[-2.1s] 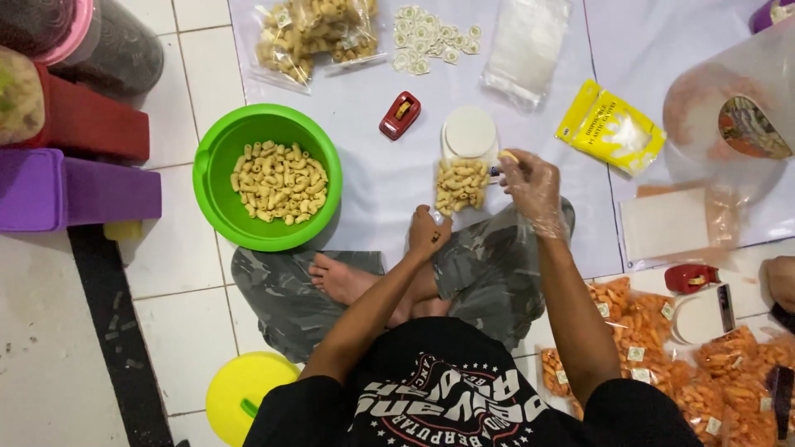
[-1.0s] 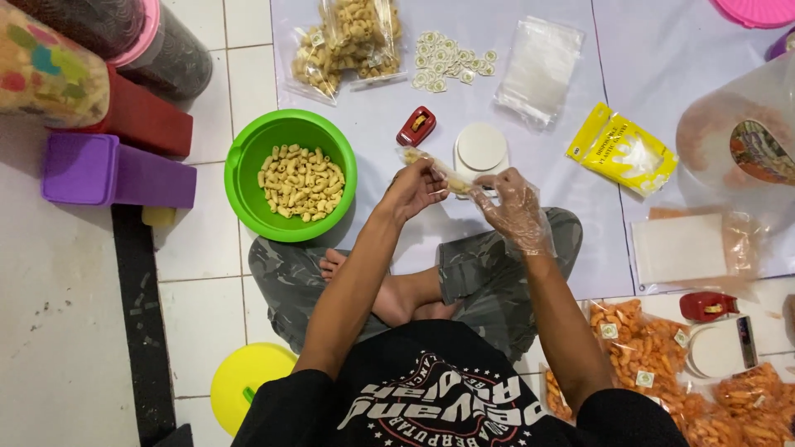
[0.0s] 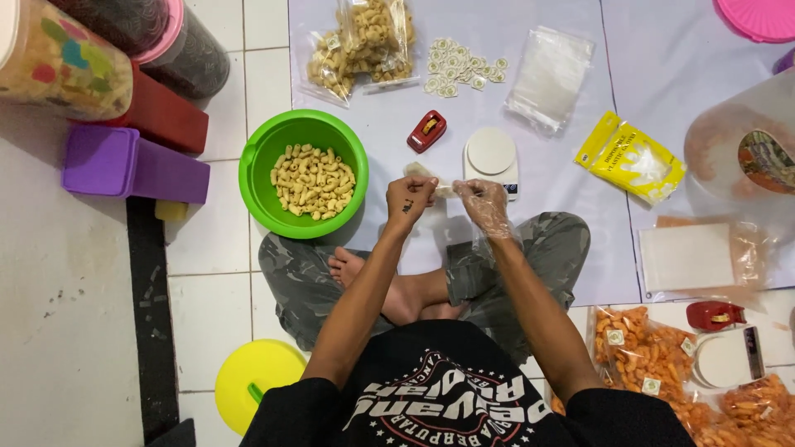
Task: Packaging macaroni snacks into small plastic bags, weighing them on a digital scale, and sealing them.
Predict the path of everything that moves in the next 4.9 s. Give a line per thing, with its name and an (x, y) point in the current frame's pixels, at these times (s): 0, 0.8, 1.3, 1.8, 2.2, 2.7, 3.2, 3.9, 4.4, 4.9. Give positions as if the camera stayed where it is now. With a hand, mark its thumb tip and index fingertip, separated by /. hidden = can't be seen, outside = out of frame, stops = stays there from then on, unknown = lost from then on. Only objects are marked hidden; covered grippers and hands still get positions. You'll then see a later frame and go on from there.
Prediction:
small clear bag of macaroni snacks: (441, 192) (439, 205) (433, 211) (429, 212) (426, 195) (417, 170) (399, 179) (406, 174) (436, 193) (435, 204)
left hand: (433, 182)/(431, 184) (425, 191)/(423, 201) (421, 200)/(418, 208) (422, 202)/(398, 189) (399, 198)/(399, 188) (382, 157)/(383, 152) (387, 154)/(384, 149) (381, 171)/(390, 121) (410, 212)/(413, 178) (412, 210)/(403, 198)
right hand: (454, 185)/(461, 188) (470, 186)/(470, 181) (437, 198)/(444, 182) (445, 202)/(441, 199) (460, 182)/(458, 179) (462, 159)/(450, 156) (451, 168)/(428, 170) (446, 165)/(439, 168) (464, 179)/(461, 179) (462, 192)/(454, 194)

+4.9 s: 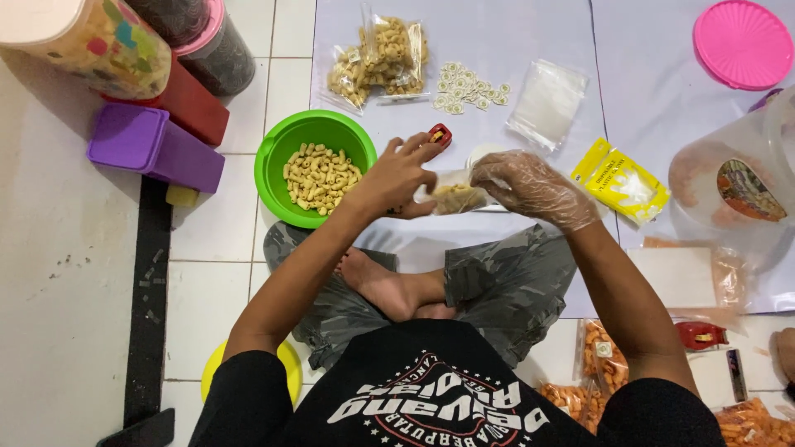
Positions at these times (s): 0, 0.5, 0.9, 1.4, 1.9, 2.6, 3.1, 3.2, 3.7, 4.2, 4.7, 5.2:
small clear bag of macaroni snacks: (457, 195) (446, 191) (469, 182) (473, 190) (471, 209) (444, 193) (447, 185) (448, 185) (448, 184) (444, 185) stops
left hand: (432, 203)/(424, 191) (418, 177)/(413, 170) (451, 183)/(440, 120) (442, 165)/(458, 168) (457, 183)/(465, 176) (443, 200)/(436, 174) (409, 167)/(428, 158) (407, 167)/(426, 157) (413, 154)/(427, 148) (414, 154)/(427, 146) (402, 150)/(414, 135) (390, 155)/(404, 166)
right hand: (484, 184)/(476, 187) (482, 177)/(493, 177) (493, 155)/(505, 124) (513, 135)/(545, 106) (462, 150)/(464, 148) (475, 180)/(474, 176) (486, 168)/(482, 172) (488, 166)/(482, 169) (484, 157)/(477, 154) (481, 153)/(478, 142) (490, 146)/(485, 138) (504, 152)/(493, 152)

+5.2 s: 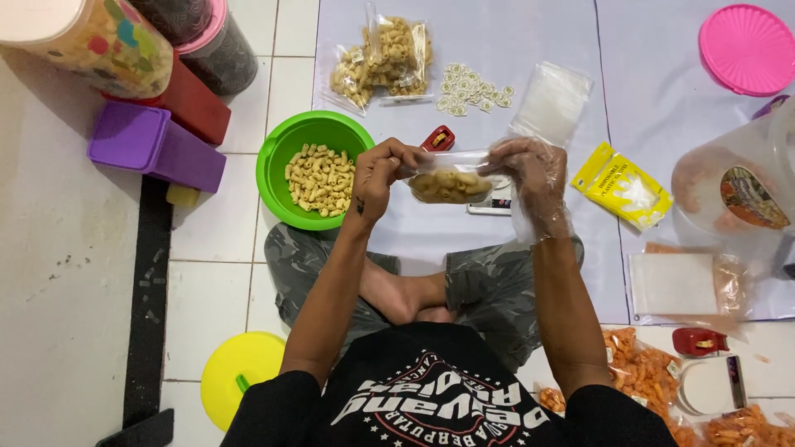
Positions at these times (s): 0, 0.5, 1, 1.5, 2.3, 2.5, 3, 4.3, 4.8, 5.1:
small clear bag of macaroni snacks: (450, 181) (451, 181) (456, 177) (449, 184) (458, 183) (458, 180) (462, 178) (463, 171) stops
left hand: (396, 156)/(410, 168) (422, 161)/(419, 137) (415, 152)/(423, 144) (406, 152)/(419, 154) (410, 155)/(421, 153) (408, 155)/(419, 156) (409, 150)/(425, 149) (414, 143)/(426, 138) (422, 147)/(422, 124) (423, 135)/(427, 138)
right hand: (511, 155)/(499, 155) (487, 158)/(498, 133) (505, 148)/(512, 140) (507, 165)/(504, 160) (511, 146)/(508, 136) (510, 146)/(506, 140) (516, 142)/(514, 137) (517, 142)/(515, 136) (505, 147)/(513, 128) (509, 145)/(512, 134)

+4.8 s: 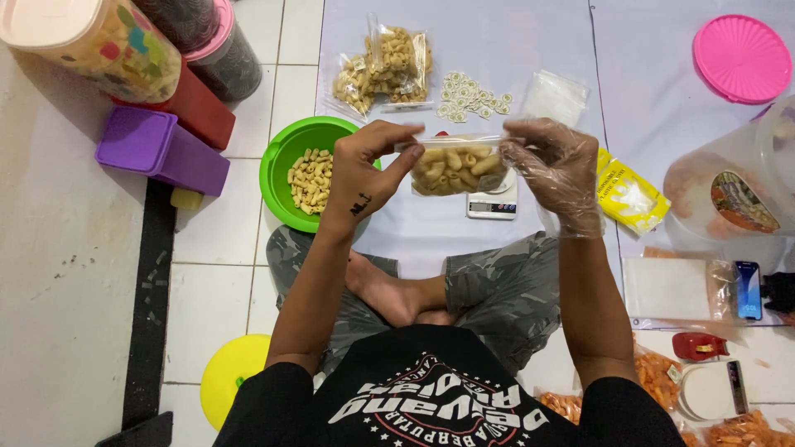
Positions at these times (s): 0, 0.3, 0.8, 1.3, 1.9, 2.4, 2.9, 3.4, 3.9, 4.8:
small clear bag of macaroni snacks: (457, 165) (458, 168) (453, 165) (466, 162) (528, 167) (507, 176) (504, 182) (501, 182) (494, 184) (493, 185)
left hand: (422, 146)/(422, 124) (423, 135)/(426, 138) (432, 138)/(434, 141) (446, 128)/(448, 128) (436, 167)/(411, 138) (435, 158)/(417, 150) (424, 149)/(425, 162) (426, 157)/(417, 163) (421, 156)/(422, 163) (417, 163)/(422, 168)
right hand: (502, 147)/(510, 129) (506, 145)/(509, 135) (470, 144)/(470, 142) (487, 148)/(485, 140) (558, 159)/(557, 157) (529, 169)/(532, 171) (524, 177)/(527, 178) (523, 176)/(525, 177) (518, 176)/(520, 176) (514, 177)/(517, 179)

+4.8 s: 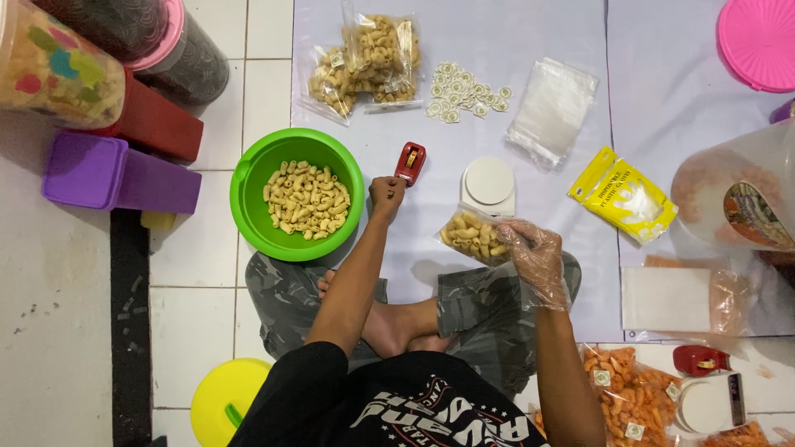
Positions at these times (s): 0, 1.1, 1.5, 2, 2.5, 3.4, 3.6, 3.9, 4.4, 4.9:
small clear bag of macaroni snacks: (476, 236) (475, 235) (475, 234) (470, 238) (470, 244) (463, 251) stops
red tape dispenser: (410, 164) (408, 163) (406, 164) (409, 162) (408, 161) (423, 171) (424, 175) (427, 167) (418, 158) (419, 159)
left hand: (400, 183)/(406, 187) (396, 152)/(388, 143) (399, 151)/(391, 148) (398, 167)/(398, 171) (401, 167)/(404, 172) (408, 176)/(409, 187) (412, 180)/(413, 189) (415, 174)/(415, 181) stops
right hand: (499, 230)/(503, 229) (498, 229)/(498, 229) (497, 228)/(498, 226) (493, 232)/(494, 229) (493, 239)/(497, 237) (486, 246)/(487, 245) stops

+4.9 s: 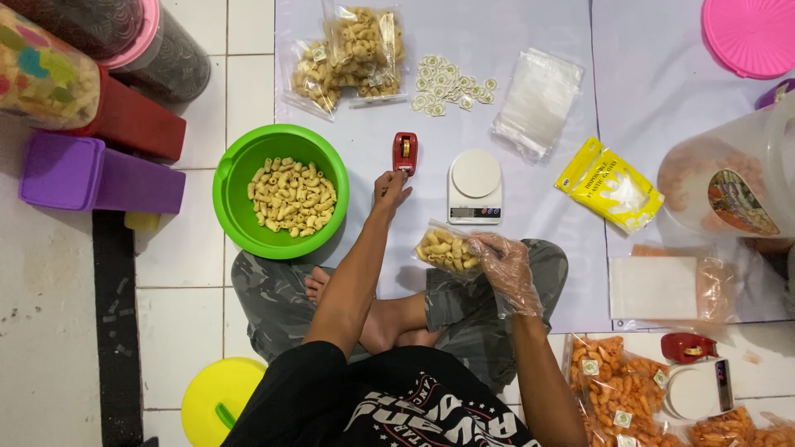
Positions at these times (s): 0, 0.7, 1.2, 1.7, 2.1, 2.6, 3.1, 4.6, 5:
small clear bag of macaroni snacks: (448, 250) (449, 245) (457, 233) (455, 256) (454, 268) (446, 269) (456, 287) (424, 190) (367, 76)
left hand: (406, 174)/(404, 180) (400, 180)/(402, 185) (406, 185)/(409, 183) (449, 242)/(457, 235) (446, 250)/(447, 227) (452, 254)/(430, 229) (454, 259)/(454, 259) (393, 181)/(400, 186) (351, 79)/(353, 82)
right hand: (472, 243)/(472, 241) (472, 241)/(474, 238) (477, 225)/(479, 220) (461, 241)/(459, 237) (460, 260)/(457, 260) (457, 267)/(452, 266) (459, 281)/(453, 280) (493, 256)/(506, 220) (459, 245)/(466, 215)

